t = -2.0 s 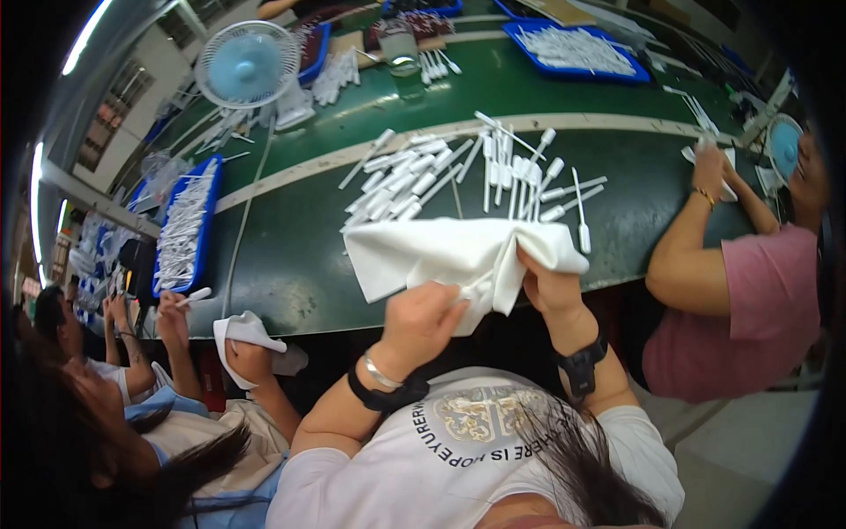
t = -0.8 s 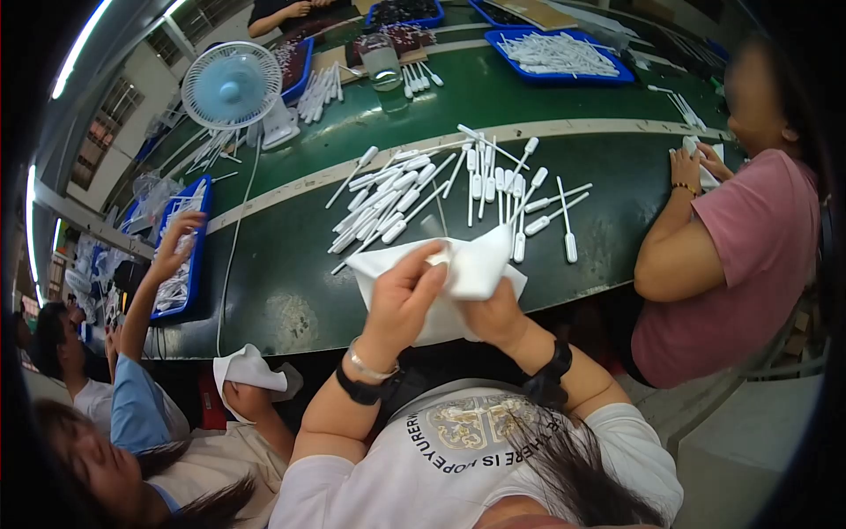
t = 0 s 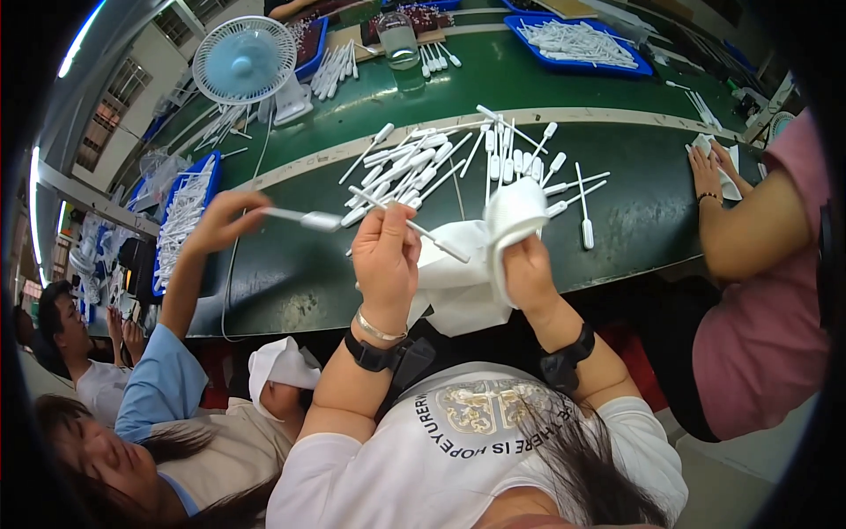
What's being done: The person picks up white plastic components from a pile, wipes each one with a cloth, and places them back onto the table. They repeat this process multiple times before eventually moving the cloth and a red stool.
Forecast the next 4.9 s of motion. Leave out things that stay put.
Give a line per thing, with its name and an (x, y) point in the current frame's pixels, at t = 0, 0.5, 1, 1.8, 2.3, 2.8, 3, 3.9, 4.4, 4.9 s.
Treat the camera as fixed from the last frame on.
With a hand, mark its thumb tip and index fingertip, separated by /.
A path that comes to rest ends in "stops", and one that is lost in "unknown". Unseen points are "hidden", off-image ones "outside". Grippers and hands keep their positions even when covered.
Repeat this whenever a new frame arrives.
white wiping cloth: (476, 264) (456, 273) (457, 276) (473, 269) (470, 285) (435, 289) (457, 289) (515, 262) (492, 264) (480, 295)
white plastic component: (412, 226) (392, 219) (421, 214) (425, 222) (424, 224) (483, 276) (458, 290) (570, 41) hidden hidden
left hand: (394, 208)/(410, 217) (379, 205)/(391, 215) (416, 201)/(424, 211) (415, 199)/(416, 218) (409, 202)/(410, 218) (509, 275)/(501, 267) (496, 265)/(489, 258) (563, 50)/(565, 43) (580, 114)/(578, 115) (583, 246)/(579, 229)
right hand: (501, 236)/(490, 217) (476, 265)/(465, 253) (472, 261)/(465, 243) (511, 246)/(500, 229) (511, 249)/(495, 235) (506, 237)/(481, 238) (502, 234)/(482, 233) (520, 279)/(501, 271) (514, 284)/(498, 274) (504, 291)/(497, 282)

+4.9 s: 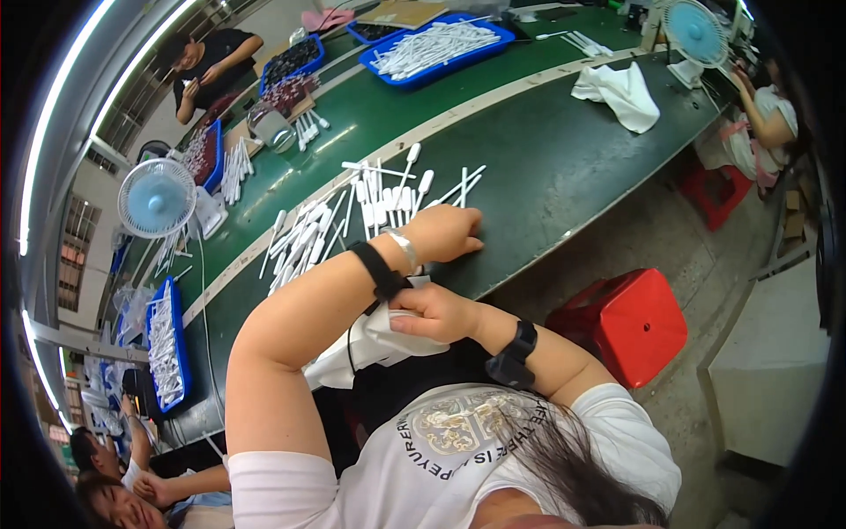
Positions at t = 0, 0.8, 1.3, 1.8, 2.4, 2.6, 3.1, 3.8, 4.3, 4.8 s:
white wiping cloth: (377, 337) (375, 317) (355, 317) (377, 306) (375, 306) (375, 304) (356, 323) (358, 313) (351, 330) (353, 332)
white plastic component: (463, 205) (336, 288) (339, 292) (342, 279) (336, 283) (325, 282) (243, 199) (237, 173) hidden hidden
white plastic component: (348, 207) (348, 207) (348, 207) (348, 207) (348, 207) (348, 207) (348, 207) (348, 207) (348, 207) (366, 225)
left hand: (477, 248)/(469, 232) (352, 331)/(361, 320) (348, 327)/(367, 318) (346, 313)/(363, 308) (340, 318)/(359, 311) (328, 315)/(349, 310) (240, 207)/(246, 209) (247, 182)/(251, 184) (349, 203)/(358, 199) (346, 209)/(353, 206)
right hand: (395, 326)/(392, 319) (390, 234)/(371, 235) (388, 252)/(378, 247) (432, 251)/(416, 235) (408, 295)/(407, 252) (402, 296)/(399, 260) (400, 306)/(395, 289) (401, 313)/(395, 299) (396, 328)/(385, 315) (391, 319)/(379, 302)

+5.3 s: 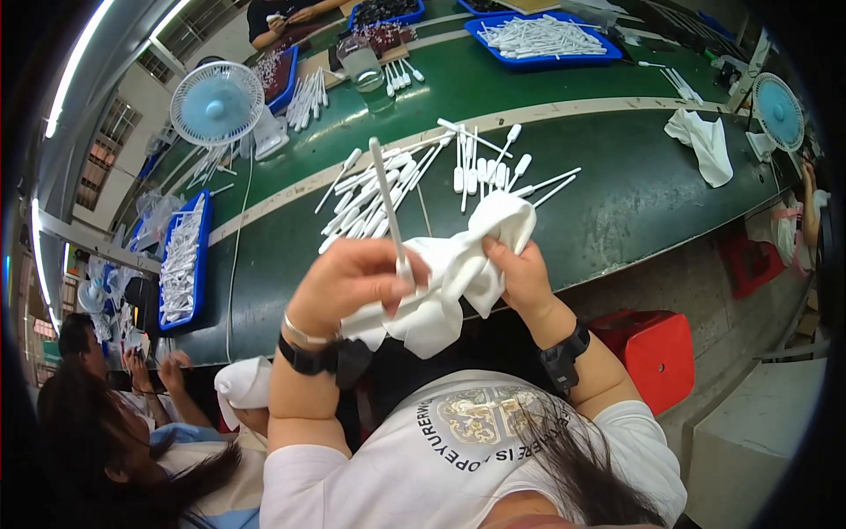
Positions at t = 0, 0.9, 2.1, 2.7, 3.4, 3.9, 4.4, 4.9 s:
white wiping cloth: (452, 275) (427, 266) (429, 268) (428, 274) (440, 268) (451, 267) (464, 278) (443, 265)
white plastic component: (393, 222) (463, 236) (484, 245) (507, 267) (497, 286) (483, 303) (470, 321) (427, 251)
left hand: (411, 288)/(421, 268) (451, 286)/(454, 275) (469, 289)/(480, 294) (481, 307)/(483, 300) (464, 321)/(464, 308) (453, 327)/(453, 320) (433, 342)/(439, 351) (427, 297)/(430, 300)
right hand: (488, 244)/(479, 226) (500, 262)/(495, 231) (496, 270)/(489, 247) (497, 295)/(488, 271) (480, 301)/(478, 265) (497, 289)/(496, 261) (522, 284)/(519, 267) (435, 297)/(420, 279)

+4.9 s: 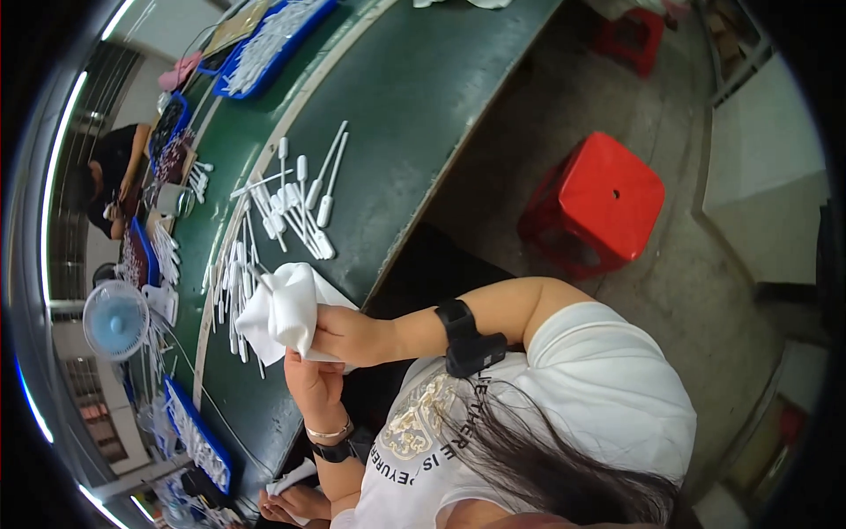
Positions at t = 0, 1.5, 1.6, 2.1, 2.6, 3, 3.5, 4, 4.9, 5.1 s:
white wiping cloth: (287, 311) (302, 317) (302, 317) (328, 320) (323, 330) (336, 321) (325, 295) (325, 280) (345, 316) (344, 294)
white plastic component: (278, 307) hidden (245, 358) (294, 310) (257, 302) (305, 304) (233, 91) (227, 90) hidden hidden
white plastic component: (332, 183) (332, 183) (332, 183) (332, 183) (332, 183) (332, 183) (332, 183) (332, 183) (339, 181) (240, 185)
left hand: (309, 337)/(317, 335) (229, 356)/(247, 339) (228, 357)/(245, 342) (272, 316)/(283, 311) (267, 301)/(269, 293) (300, 290)/(292, 286) (244, 109)/(243, 106) (224, 93)/(220, 90) (328, 207)/(317, 208) (261, 231)/(267, 231)
right hand: (297, 340)/(284, 334) (296, 349)/(284, 347) (297, 345)/(285, 343) (317, 294)/(314, 298) (304, 291)/(294, 290) (305, 261)/(296, 266) (345, 247)/(331, 255) (356, 254)/(346, 264) (350, 266)/(338, 275) (332, 236)/(318, 244)

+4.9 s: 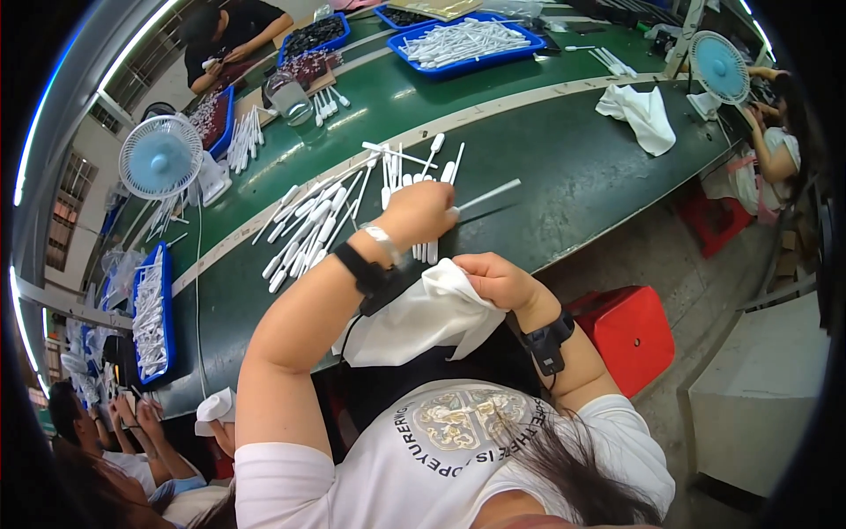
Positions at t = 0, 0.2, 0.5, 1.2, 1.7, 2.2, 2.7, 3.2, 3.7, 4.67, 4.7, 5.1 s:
white wiping cloth: (423, 317) (430, 298) (416, 296) (409, 259) (397, 283) (405, 277) (396, 285) (380, 284) (382, 287) (382, 300) (380, 299) (400, 293)
white plastic component: (473, 202) (412, 147) (362, 296) (359, 248) (371, 262) (398, 279) (380, 264) (409, 238) (423, 276) (396, 278) (396, 278) (391, 292)
left hand: (451, 216)/(440, 210) (406, 199)/(404, 202) (377, 325)/(388, 314) (357, 262)/(364, 258) (376, 294)/(382, 294) (390, 294)/(395, 290) (386, 295)/(395, 293) (407, 291)/(410, 284) (415, 308)/(410, 292) (381, 317)/(378, 311) (381, 317)/(378, 312) (372, 317)/(372, 313)
right hand: (458, 281)/(438, 280) (455, 246)/(434, 243) (400, 238)/(398, 247) (402, 180)/(387, 172) (424, 240)/(413, 217) (449, 242)/(423, 237) (454, 243)/(427, 238) (441, 269)/(421, 258) (426, 263)/(423, 245) (383, 299)/(380, 282) (383, 302)/(379, 285) (397, 273)/(394, 258)

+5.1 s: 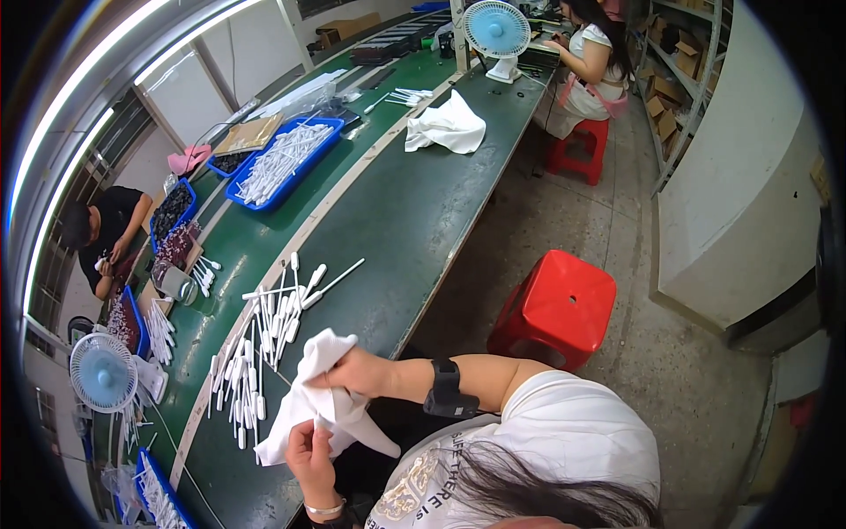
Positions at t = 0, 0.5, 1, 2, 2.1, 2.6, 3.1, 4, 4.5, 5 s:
white wiping cloth: (324, 401) (319, 410) (311, 413) (320, 416) (321, 413) (320, 423) (317, 427) (335, 380) (334, 369) (336, 377)
white plastic component: (321, 403) (317, 441) (291, 393) hidden hidden (256, 426) (263, 418) (246, 218) (242, 178) hidden
left hand: (320, 430)/(319, 427) (310, 464)/(314, 465) (306, 414)/(309, 404) (261, 423)/(270, 418) (261, 414)/(270, 407) (231, 427)/(242, 411) (262, 415)/(266, 405) (260, 237)/(260, 238) (242, 186)/(238, 182) (383, 396)/(417, 357)
right hand: (311, 388)/(304, 378) (323, 399)/(317, 393) (302, 415)/(291, 412) (293, 431)/(293, 432) (297, 429)/(293, 430) (308, 394)/(299, 382) (306, 392)/(300, 399) (354, 342)/(344, 331) (354, 347)/(342, 342) (350, 326)/(338, 319)

